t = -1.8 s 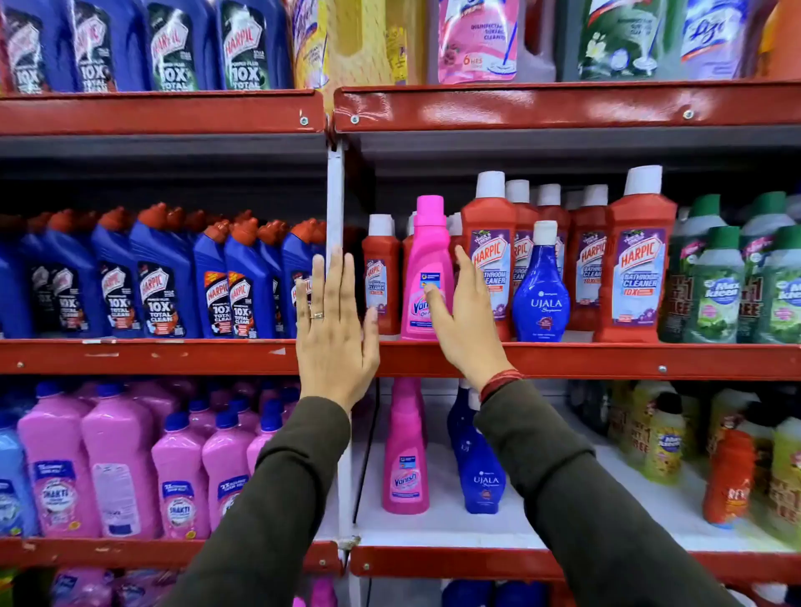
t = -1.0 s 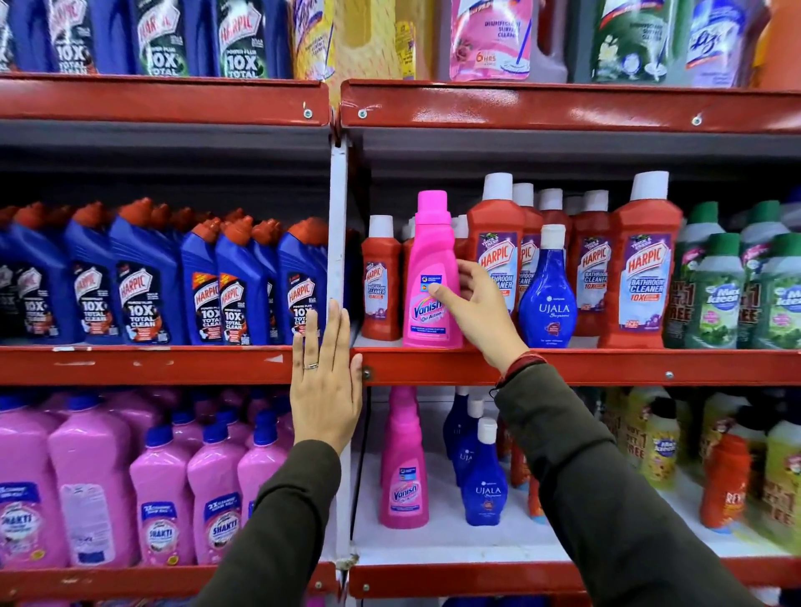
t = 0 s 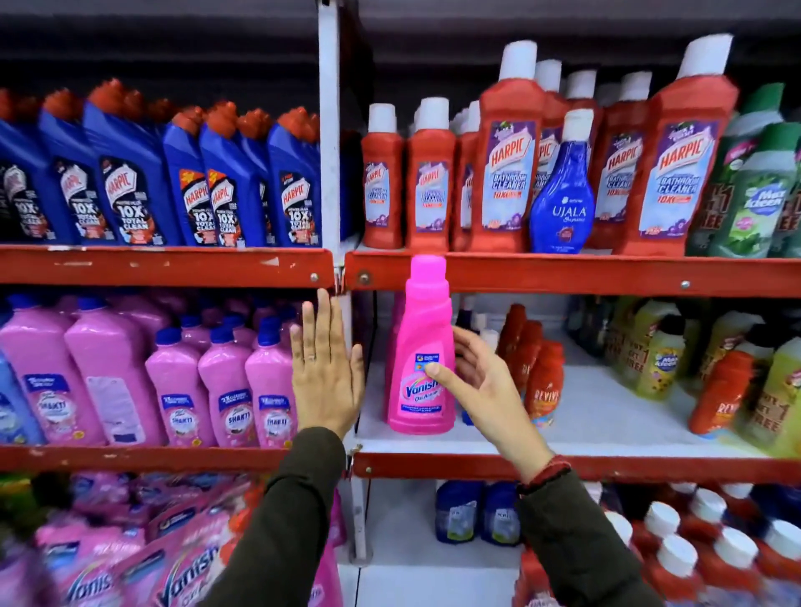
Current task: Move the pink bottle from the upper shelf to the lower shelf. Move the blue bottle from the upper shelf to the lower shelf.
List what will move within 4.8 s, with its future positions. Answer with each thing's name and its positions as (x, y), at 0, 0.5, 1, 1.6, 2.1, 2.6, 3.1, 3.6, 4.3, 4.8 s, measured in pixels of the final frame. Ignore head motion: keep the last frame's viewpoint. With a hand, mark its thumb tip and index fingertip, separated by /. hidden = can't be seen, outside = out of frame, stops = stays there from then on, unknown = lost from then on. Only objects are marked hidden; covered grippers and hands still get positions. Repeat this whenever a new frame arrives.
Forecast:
pink Vanish bottle: (423, 353) (408, 395) (406, 398) (409, 386) stops
blue Ujala bottle: (566, 194) (566, 194) (566, 194) (566, 194) (566, 194) (565, 197) (582, 173) (515, 350) (488, 404) (488, 406)
left hand: (349, 340)/(323, 298) (363, 426)/(338, 390) (362, 426)/(338, 392) (397, 382)/(369, 341) (478, 245)/(455, 192) (482, 247)/(462, 198) (484, 249)/(464, 199) (444, 342)/(426, 293) (425, 424)/(403, 385) (425, 424)/(403, 386)
right hand: (432, 369)/(439, 334) (413, 411)/(423, 380) (412, 411)/(422, 381) (463, 375)/(488, 334) (571, 226)/(600, 186) (578, 206)/(577, 186) (595, 179)/(594, 159) (528, 360)/(526, 330) (501, 412)/(500, 386) (497, 414)/(501, 388)

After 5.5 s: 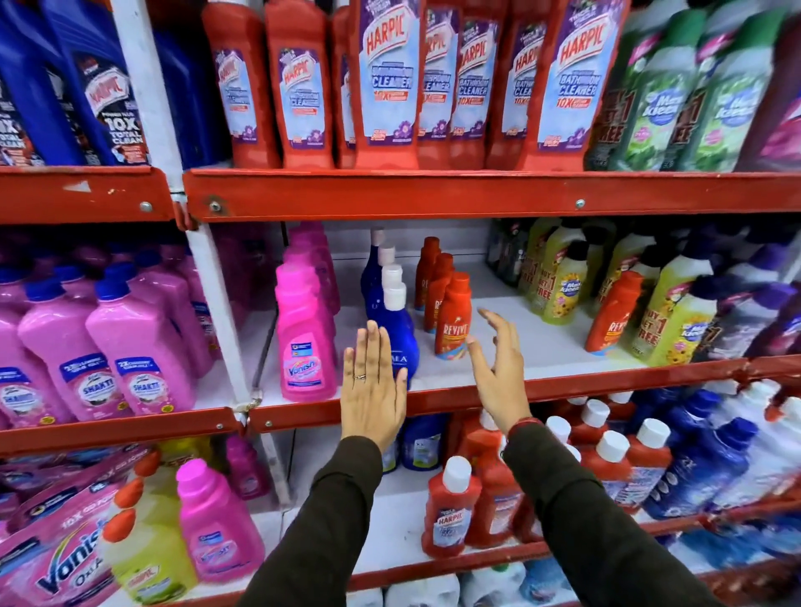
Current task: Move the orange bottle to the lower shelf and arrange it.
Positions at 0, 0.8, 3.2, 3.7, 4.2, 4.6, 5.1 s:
orange Revive bottle: (613, 313) (620, 308) (471, 333) stops
left hand: (396, 367)/(371, 324) (414, 357)/(392, 322) (467, 330)/(456, 339) (461, 333)/(444, 333) (377, 339)/(359, 335) (375, 337)/(377, 341) (381, 336)/(373, 336)
right hand: (473, 337)/(480, 311) (604, 299)/(622, 295) unknown

